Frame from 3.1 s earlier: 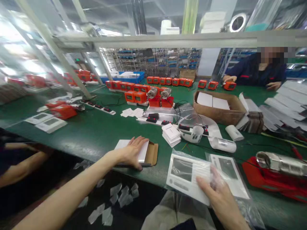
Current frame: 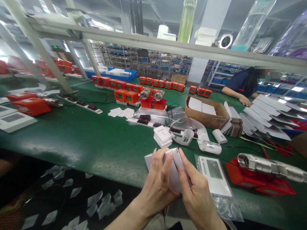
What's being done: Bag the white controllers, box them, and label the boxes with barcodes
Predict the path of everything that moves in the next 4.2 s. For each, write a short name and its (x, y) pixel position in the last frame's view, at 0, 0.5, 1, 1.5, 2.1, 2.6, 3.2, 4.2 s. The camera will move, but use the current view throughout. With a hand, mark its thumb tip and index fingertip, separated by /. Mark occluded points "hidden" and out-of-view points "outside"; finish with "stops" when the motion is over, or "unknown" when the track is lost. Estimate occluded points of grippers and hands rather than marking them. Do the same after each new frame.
white cardboard product box: (166, 169) (163, 166) (148, 170) (151, 173) (169, 180) (169, 184) (166, 178) (148, 173)
left hand: (178, 177)/(172, 157) (169, 178)/(178, 155) (155, 188)/(172, 167) (161, 194)/(175, 172) (171, 200)/(190, 167) (169, 200)/(183, 166) (170, 194)/(184, 165) (158, 187)/(170, 161)
right hand: (181, 168)/(179, 150) (163, 189)/(180, 161) (184, 199)/(185, 179) (223, 197)/(223, 185) (186, 183)/(183, 171) (196, 186)/(186, 169) (187, 177)/(184, 176) (198, 170)/(196, 167)

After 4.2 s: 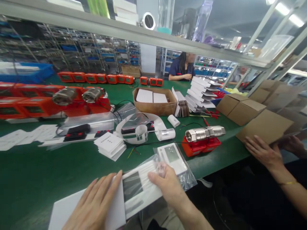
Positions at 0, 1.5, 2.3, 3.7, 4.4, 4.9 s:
white cardboard product box: (89, 211) (75, 216) (84, 206) (112, 226) (75, 200) (71, 191)
white controller in plastic bag: (141, 185) (152, 191) (151, 172) (135, 172) stops
left hand: (112, 216)/(118, 177) (124, 203)/(132, 186) outside/(58, 196) outside outside/(24, 222) unknown
right hand: (149, 172)/(151, 167) (161, 194)/(158, 182) (154, 176)/(157, 164) (134, 198)/(121, 215) (103, 185)/(94, 192) (167, 146)/(163, 146)

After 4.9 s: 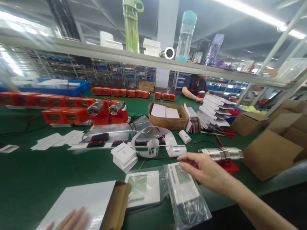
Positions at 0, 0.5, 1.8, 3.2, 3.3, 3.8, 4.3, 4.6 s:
white cardboard product box: (91, 197) (91, 186) stops
rolled strip of barcode labels: (163, 142) (163, 142) (157, 132) (167, 136) (167, 134) (171, 137) (174, 134) (174, 135)
right hand: (182, 164)/(177, 163) (196, 137)/(195, 139) (165, 140)/(165, 140) (177, 136)/(176, 131) (178, 133)/(177, 128) (179, 136)/(177, 130) (179, 129)/(179, 124) (181, 123)/(181, 120)

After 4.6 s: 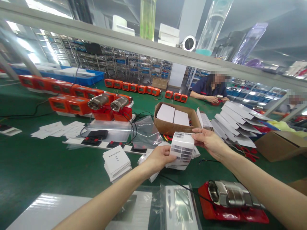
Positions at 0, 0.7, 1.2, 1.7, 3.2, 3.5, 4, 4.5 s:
white cardboard product box: (52, 212) (52, 212) (52, 212) (52, 212) outside hidden hidden hidden
rolled strip of barcode labels: (180, 152) (174, 154) (174, 156) (174, 154) (166, 167) stops
left hand: (180, 158)/(182, 153) (181, 146)/(181, 143) (180, 143)/(181, 144) (178, 139)/(180, 141) outside unknown
right hand: (191, 136)/(192, 131) (183, 145)/(183, 141) (182, 143)/(182, 144) (184, 141)/(182, 143) (132, 208)/(140, 203) outside outside outside

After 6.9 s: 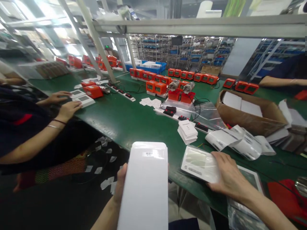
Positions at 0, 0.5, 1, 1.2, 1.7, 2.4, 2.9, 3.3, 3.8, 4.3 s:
white cardboard product box: hidden hidden hidden (156, 165) (157, 170) (171, 174) (179, 165) (186, 164) (185, 162) (185, 167)
white controller in plastic bag: (201, 165) (208, 171) (216, 168) (238, 159) (209, 182) (203, 187) hidden hidden hidden hidden
right hand: (212, 178)/(210, 155) (228, 182)/(228, 173) (228, 181)/(247, 162) (238, 186)/(265, 150) (242, 204)/(223, 157) (222, 202)/(208, 164) (192, 194)/(185, 166) (200, 175)/(201, 146) (199, 164)/(198, 143) (202, 159)/(197, 148)

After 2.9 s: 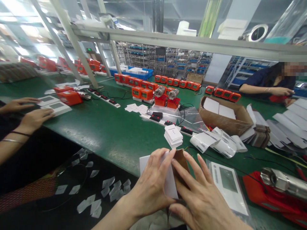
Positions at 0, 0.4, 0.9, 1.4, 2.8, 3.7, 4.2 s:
white cardboard product box: (161, 172) (168, 170) (167, 168) (168, 173) outside outside outside
white controller in plastic bag: (228, 187) (228, 187) (228, 187) (228, 187) (228, 187) (229, 208) (228, 229)
left hand: (171, 191)/(174, 151) (175, 189)/(177, 153) (180, 179)/(177, 148) (178, 186)/(181, 156) (188, 189)/(192, 170) (212, 213)/outside outside
right hand: (176, 201)/(169, 172) (184, 179)/(184, 151) (182, 169)/(181, 148) (185, 163)/(181, 152) outside outside outside

